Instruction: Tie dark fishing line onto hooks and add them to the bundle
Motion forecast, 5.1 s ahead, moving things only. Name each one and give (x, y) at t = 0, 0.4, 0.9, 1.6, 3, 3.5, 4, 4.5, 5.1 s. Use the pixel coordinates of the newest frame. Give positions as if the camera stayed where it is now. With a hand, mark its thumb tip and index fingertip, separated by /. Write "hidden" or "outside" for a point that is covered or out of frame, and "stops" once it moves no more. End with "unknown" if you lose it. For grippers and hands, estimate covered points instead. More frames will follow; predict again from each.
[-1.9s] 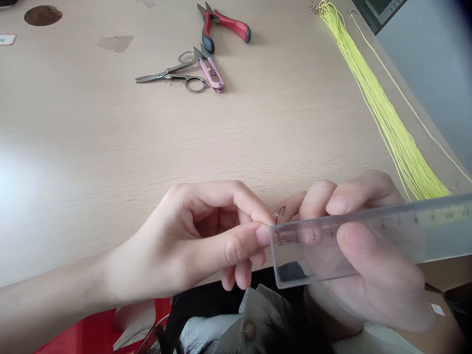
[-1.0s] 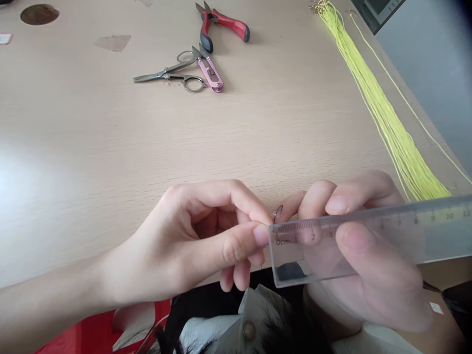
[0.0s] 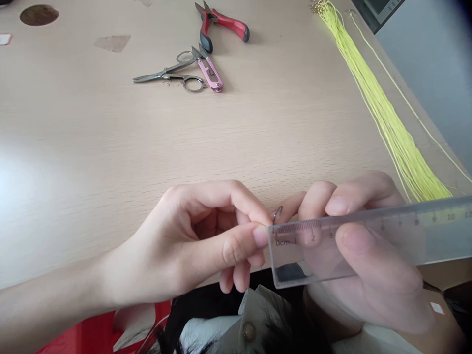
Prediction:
clear plastic ruler: hidden hidden hidden (336, 93) (283, 94) stops
dark fishing line with metal hook: (276, 216) (276, 217) (275, 217) (250, 186) (263, 226) (267, 227) (342, 192) (277, 232) (280, 220)
left hand: (277, 234)/(276, 246) (276, 236)/(276, 250) (277, 233)/(274, 244) (267, 186)/(235, 213) (256, 232)/(253, 245) (262, 225)/(257, 237) unknown

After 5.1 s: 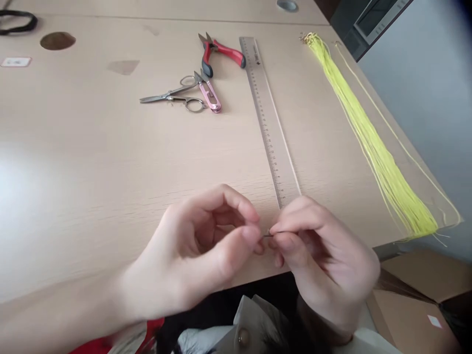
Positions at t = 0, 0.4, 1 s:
left hand: (263, 228)/(257, 229) (269, 240)/(266, 243) (267, 243)/(272, 248)
right hand: (272, 237)/(274, 246) (278, 235)/(277, 242) (289, 231)/(282, 254)

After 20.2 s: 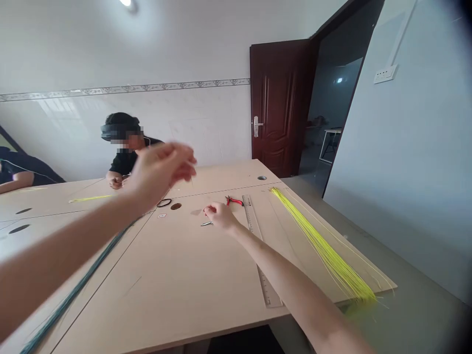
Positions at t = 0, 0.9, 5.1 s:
dark fishing line with metal hook: (134, 283) (214, 271) (187, 270)
left hand: (186, 156)/(191, 159) (206, 222)/(208, 225) unknown
right hand: (202, 215)/(204, 212) (232, 247)/(234, 234) unknown

